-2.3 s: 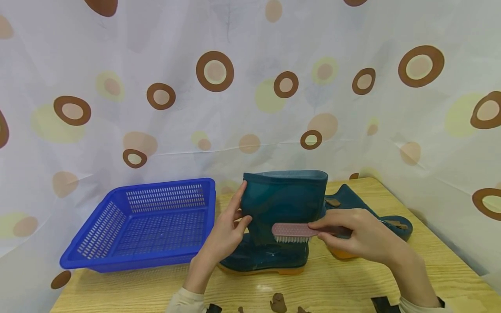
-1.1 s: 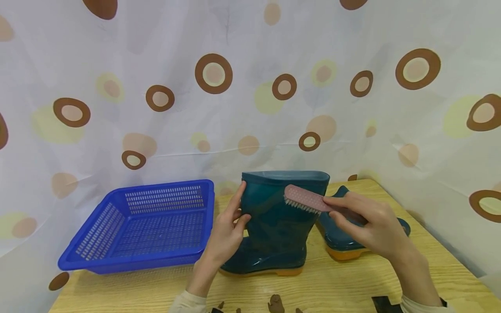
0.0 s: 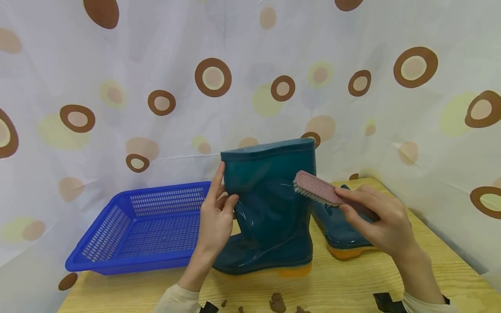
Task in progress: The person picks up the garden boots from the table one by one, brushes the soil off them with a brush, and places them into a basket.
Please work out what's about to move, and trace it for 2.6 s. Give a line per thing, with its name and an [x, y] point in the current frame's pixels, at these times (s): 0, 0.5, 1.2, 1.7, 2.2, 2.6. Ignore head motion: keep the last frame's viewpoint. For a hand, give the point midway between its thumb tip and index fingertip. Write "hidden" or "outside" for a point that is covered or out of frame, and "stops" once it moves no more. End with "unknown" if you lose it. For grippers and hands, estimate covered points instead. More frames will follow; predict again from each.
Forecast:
teal rubber boot with yellow sole: [271, 212] [280, 210] [297, 213] [278, 207] [227, 185] hidden
left hand: [235, 178] [246, 178] [268, 183] [242, 172] [191, 147] unknown

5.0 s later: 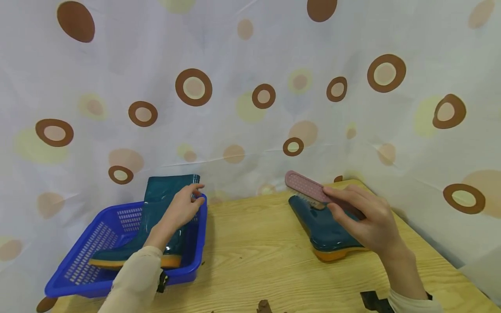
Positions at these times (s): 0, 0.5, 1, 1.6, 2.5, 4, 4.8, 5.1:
teal rubber boot with yellow sole: [333, 231] [333, 231] [333, 231] [333, 231] [338, 229] [319, 227] [289, 228] [282, 231]
pink scrub brush: [322, 194] [326, 192] [328, 192] [334, 191] [340, 188] [334, 192] [322, 196] [314, 197]
left hand: [211, 189] [247, 189] [272, 193] [298, 203] [306, 207] [292, 197] [266, 206] [260, 212]
right hand: [332, 199] [336, 198] [338, 198] [343, 197] [348, 194] [344, 197] [333, 202] [325, 203]

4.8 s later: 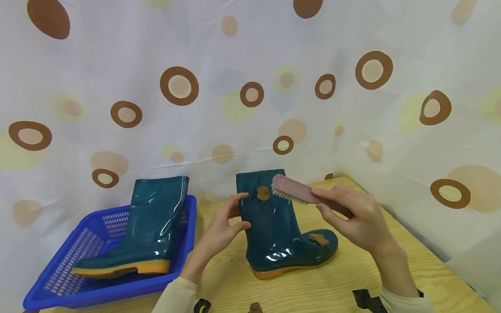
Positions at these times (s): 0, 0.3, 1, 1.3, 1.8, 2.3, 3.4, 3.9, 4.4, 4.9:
teal rubber boot with yellow sole: [276, 230] [265, 233] [249, 239] stops
pink scrub brush: [310, 196] [302, 197] [289, 200] [283, 204] [278, 209] [280, 207] [285, 207] [277, 214] [279, 219] [277, 208]
left hand: [255, 207] [249, 213] [238, 224] [235, 228] stops
right hand: [321, 201] [313, 202] [300, 205] [295, 208] [289, 213] [290, 211] [295, 211] [286, 217] [288, 219] [288, 213]

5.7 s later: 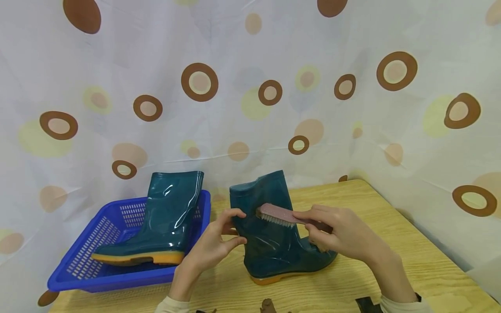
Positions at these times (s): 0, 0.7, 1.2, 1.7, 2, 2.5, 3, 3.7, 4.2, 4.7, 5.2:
pink scrub brush: [295, 218] [291, 214] [297, 219] [303, 219] [296, 211] [295, 222] [302, 212] [297, 217] [305, 217] [305, 223] [320, 246]
right hand: [305, 218] [301, 217] [306, 219] [313, 219] [306, 215] [303, 223] [313, 214] [306, 218] [315, 218] [313, 224] [326, 242]

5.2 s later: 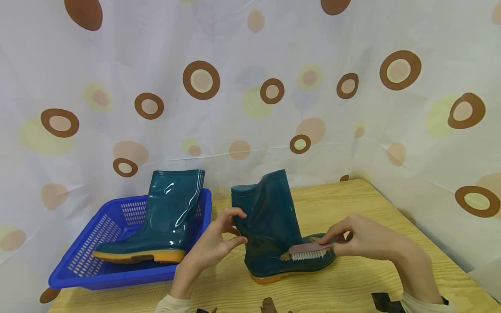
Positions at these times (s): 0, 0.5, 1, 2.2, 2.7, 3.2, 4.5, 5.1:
teal rubber boot with yellow sole: [276, 233] [275, 233] [274, 231] [251, 224] stops
pink scrub brush: [322, 246] [324, 222] [325, 217] [313, 231] [325, 224] [305, 232] [317, 228] [304, 230]
left hand: [252, 225] [252, 225] [249, 221] [229, 215] stops
right hand: [328, 242] [331, 222] [331, 217] [319, 230] [329, 224] [309, 231] [322, 226] [309, 231]

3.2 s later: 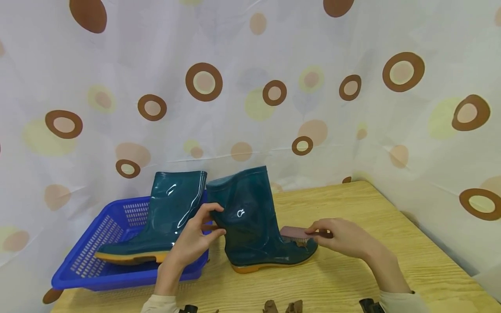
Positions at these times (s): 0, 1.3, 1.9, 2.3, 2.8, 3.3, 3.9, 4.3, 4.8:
pink scrub brush: [307, 234] [319, 230] [307, 232] [312, 231] [320, 231] [325, 238] [325, 238] [329, 234] [325, 240]
right hand: [311, 233] [324, 228] [312, 233] [318, 232] [326, 232] [332, 234] stops

